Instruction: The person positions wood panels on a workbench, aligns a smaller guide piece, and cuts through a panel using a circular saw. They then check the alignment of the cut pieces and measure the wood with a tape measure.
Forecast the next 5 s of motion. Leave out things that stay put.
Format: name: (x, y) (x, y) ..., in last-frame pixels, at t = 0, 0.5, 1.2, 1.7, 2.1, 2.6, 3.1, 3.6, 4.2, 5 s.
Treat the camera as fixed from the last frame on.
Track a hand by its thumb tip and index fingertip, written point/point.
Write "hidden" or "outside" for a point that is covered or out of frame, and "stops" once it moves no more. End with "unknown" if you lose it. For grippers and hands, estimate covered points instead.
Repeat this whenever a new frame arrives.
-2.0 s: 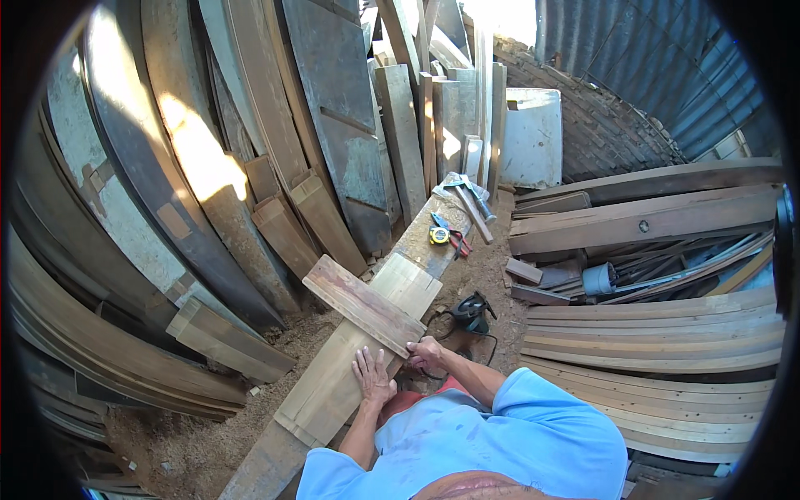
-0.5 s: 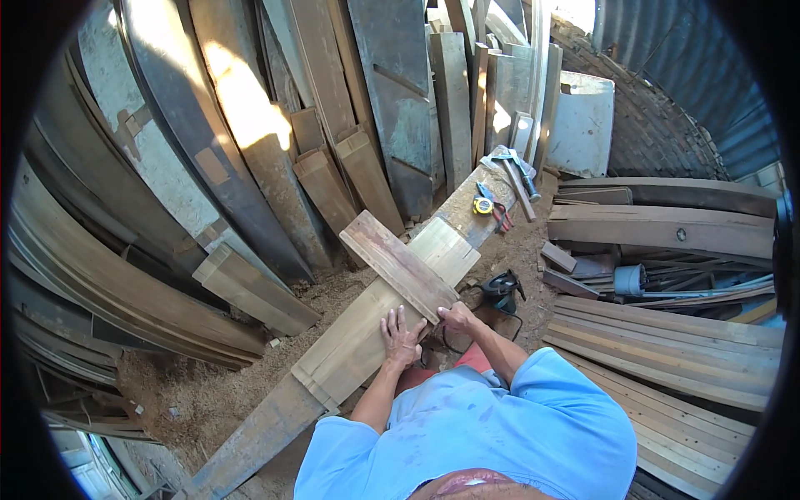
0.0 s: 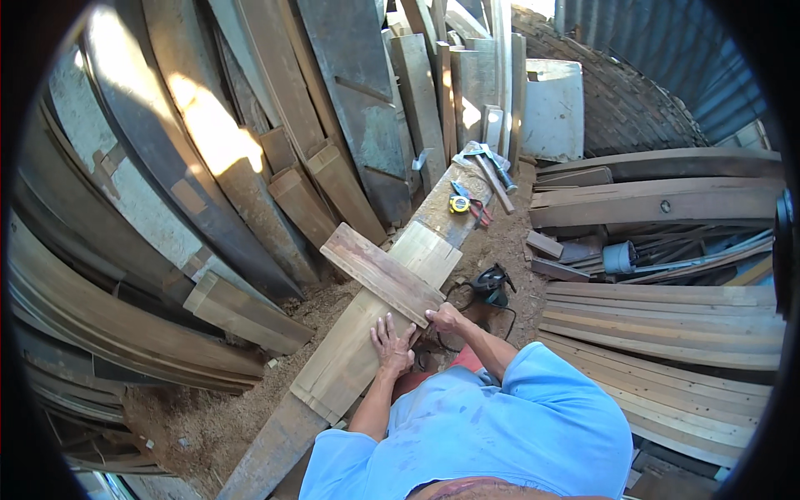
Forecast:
wooden T-shaped saw guide: (382, 274) (381, 274) (378, 275) (383, 273) (395, 257) stops
left hand: (409, 354)/(413, 326) (409, 353)/(412, 326) (406, 351)/(410, 326) (409, 352)/(414, 324) (420, 337)/(425, 309) (419, 335)/(426, 307) (419, 336)/(426, 308) (419, 336)/(426, 309) (416, 339)/(421, 312) (415, 341)/(420, 317)
right hand: (424, 313)/(433, 325) (422, 312)/(432, 324) (422, 312)/(426, 322) (426, 309)/(424, 312) (437, 294)/(435, 298) (435, 291)/(433, 296) (435, 293)/(432, 296) (437, 292)/(434, 294) (478, 290)/(478, 293) (490, 325)/(494, 324)

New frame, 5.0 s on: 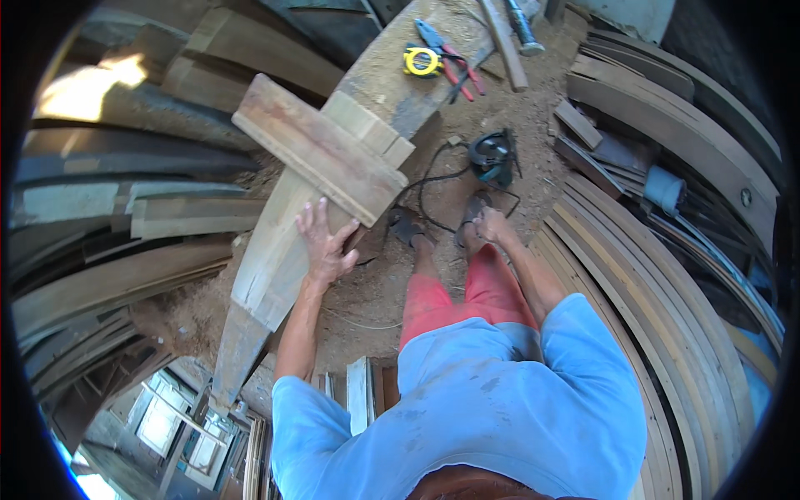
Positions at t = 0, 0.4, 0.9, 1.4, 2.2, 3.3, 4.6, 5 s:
teal circular saw: (492, 156) (492, 156) (505, 149) (504, 201) (497, 240) (477, 278) (390, 262) (374, 270)
left hand: (352, 250)/(357, 224) (350, 263)/(352, 247) (351, 263)/(357, 245) (350, 255)/(357, 225) (361, 241)/(366, 210) (357, 244)/(362, 212) (362, 242)/(331, 205) (363, 243)/(330, 205)
right hand: (476, 220)/(482, 218) (474, 203)/(474, 196) (493, 176)/(493, 172) (509, 217)/(508, 203) (507, 231)/(510, 229) (501, 275)/(502, 242) (430, 252)/(435, 228) (424, 255)/(426, 236)

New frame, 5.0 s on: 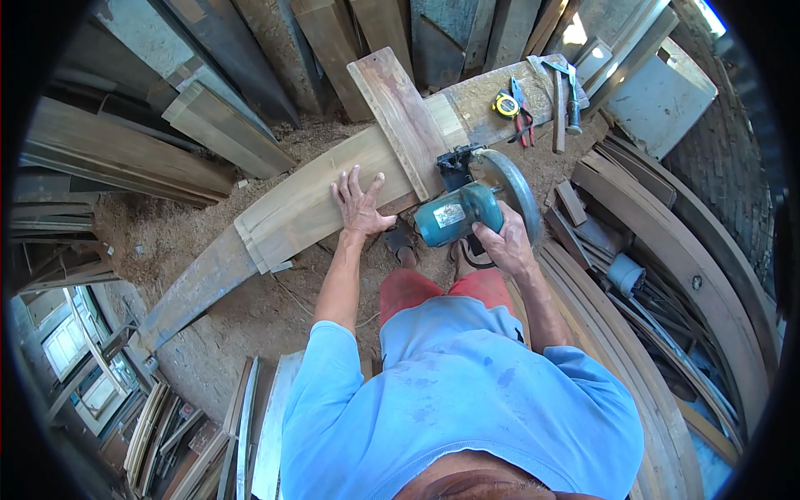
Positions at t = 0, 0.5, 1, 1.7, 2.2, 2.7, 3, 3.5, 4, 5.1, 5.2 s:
teal circular saw: (476, 204) (460, 206) (447, 200) (440, 187) (455, 197) (512, 218) (502, 213) (497, 213) (496, 214) (459, 208) (457, 206)
right hand: (478, 225)/(480, 215) (462, 232)/(463, 222) (450, 227)/(448, 213) (442, 211)/(439, 198) (462, 222)/(463, 208) (512, 241)/(513, 233) (504, 237)/(502, 225) (499, 238)/(499, 228) (497, 240)/(497, 229) (463, 237)/(464, 228) (459, 236)/(459, 227)

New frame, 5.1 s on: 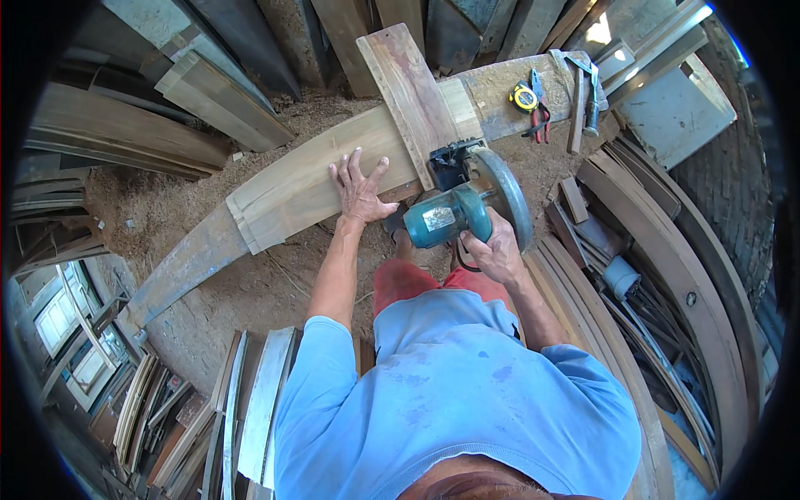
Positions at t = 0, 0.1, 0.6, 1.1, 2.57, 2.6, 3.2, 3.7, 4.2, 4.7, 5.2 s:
teal circular saw: (466, 204) (464, 201) (452, 188) (446, 176) (437, 151) (437, 151) (429, 134) (423, 121) (418, 112) (411, 97) (404, 74)
right hand: (468, 234)/(470, 224) (464, 233)/(464, 223) (452, 220)/(449, 208) (447, 207)/(440, 191) (435, 177)/(430, 163) (434, 176)/(430, 162) (427, 155)/(425, 147) (418, 137)/(420, 130) (414, 125)/(413, 119) (403, 110)/(407, 105) (394, 80)/(399, 75)

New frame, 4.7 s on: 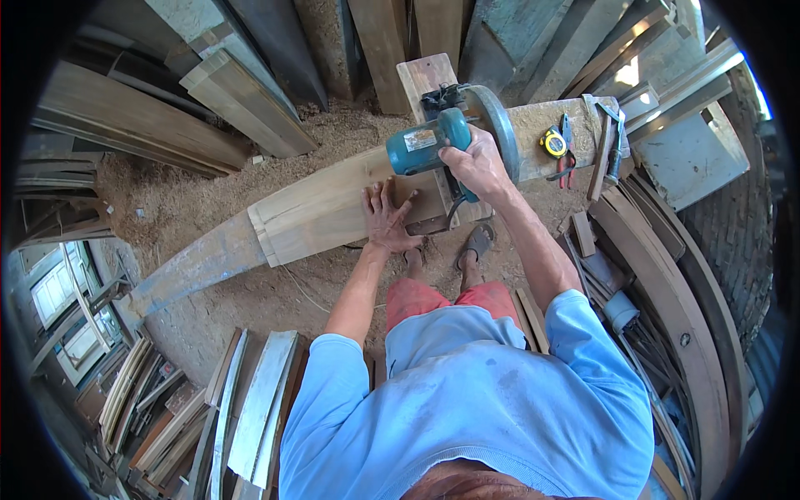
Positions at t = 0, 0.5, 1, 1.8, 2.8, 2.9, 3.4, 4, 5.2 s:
teal circular saw: (450, 135) (446, 111) (556, 234) (542, 257) (522, 224) (516, 225) (523, 221) stops
small pale wood offcut: hidden hidden (494, 156) (494, 156) (494, 156) (494, 156) (494, 156) (524, 161) (595, 215)
left hand: (417, 240)/(415, 193) (414, 238)/(412, 191) (400, 237)/(409, 188) (387, 236)/(396, 186) (399, 233)/(406, 193) (398, 233)/(406, 193) (398, 238)/(405, 193) (406, 235)/(413, 185) (371, 238)/(374, 199)
right hand: (444, 151)/(446, 145) (436, 118)/(441, 112) (555, 260)/(559, 236) (538, 260)/(542, 256) (498, 237)/(499, 236) (492, 241)/(492, 238) (518, 195)/(525, 188) (513, 182)/(516, 179) (594, 219)/(593, 218)

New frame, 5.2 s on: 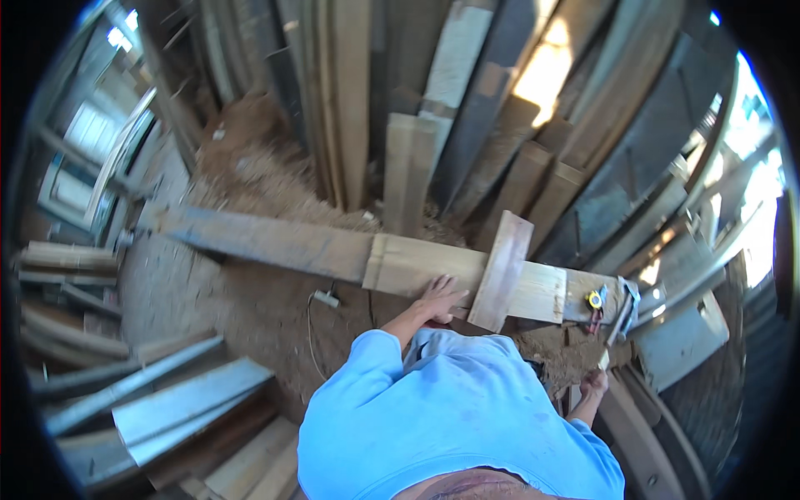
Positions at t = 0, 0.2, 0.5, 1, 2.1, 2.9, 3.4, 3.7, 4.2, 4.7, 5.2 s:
wooden T-shaped saw guide: (500, 271) (500, 271) (500, 271) (500, 271) (508, 267) (472, 246) (356, 231) (325, 243) stops
yellow tape measure: (595, 299) (595, 299) (595, 299) (595, 299) (595, 299) (587, 295) (586, 290) (568, 268) (510, 280) (457, 288) (523, 292)
small pale wood offcut: (604, 361) (613, 346) (606, 308) (577, 290) hidden hidden hidden hidden hidden hidden hidden
left hand: (447, 319)/(465, 292) (447, 325)/(465, 297) (451, 325)/(470, 299) (449, 327)/(474, 303) (452, 318)/(471, 303) (452, 286)/(447, 284) (373, 271)/(355, 278) (344, 280)/(328, 287) (346, 289)/(331, 285) (449, 295)/(452, 298) (374, 285)/(372, 288)
right hand: (600, 368)/(600, 367) (610, 352)/(611, 350) (606, 313)/(605, 312) (565, 292)/(563, 287) (530, 318)/(533, 321) (579, 309)/(592, 293) (578, 291)/(586, 290) (575, 267)/(566, 267) (512, 275)/(508, 275) (452, 302)/(454, 276) (520, 311)/(514, 292)

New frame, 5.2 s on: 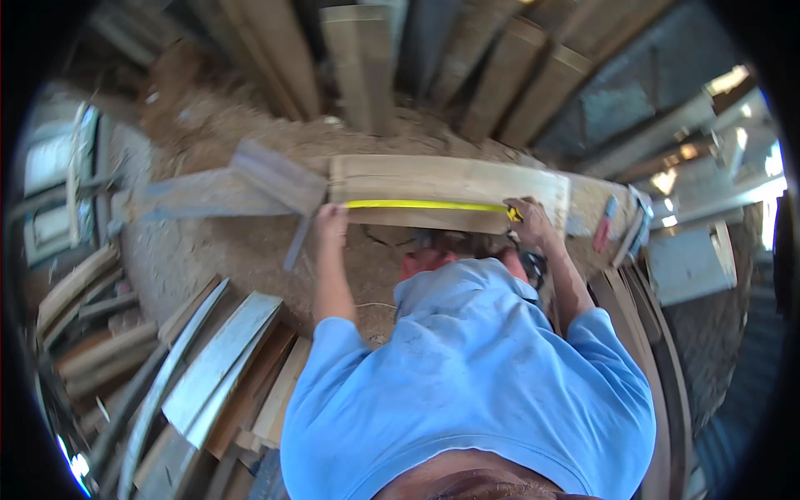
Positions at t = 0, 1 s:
yellow tape measure: (515, 212) (570, 223)
left hand: (345, 206)/(345, 208) (317, 210)/(313, 211)
right hand: (513, 226)/(506, 202) (565, 235)/(562, 215)

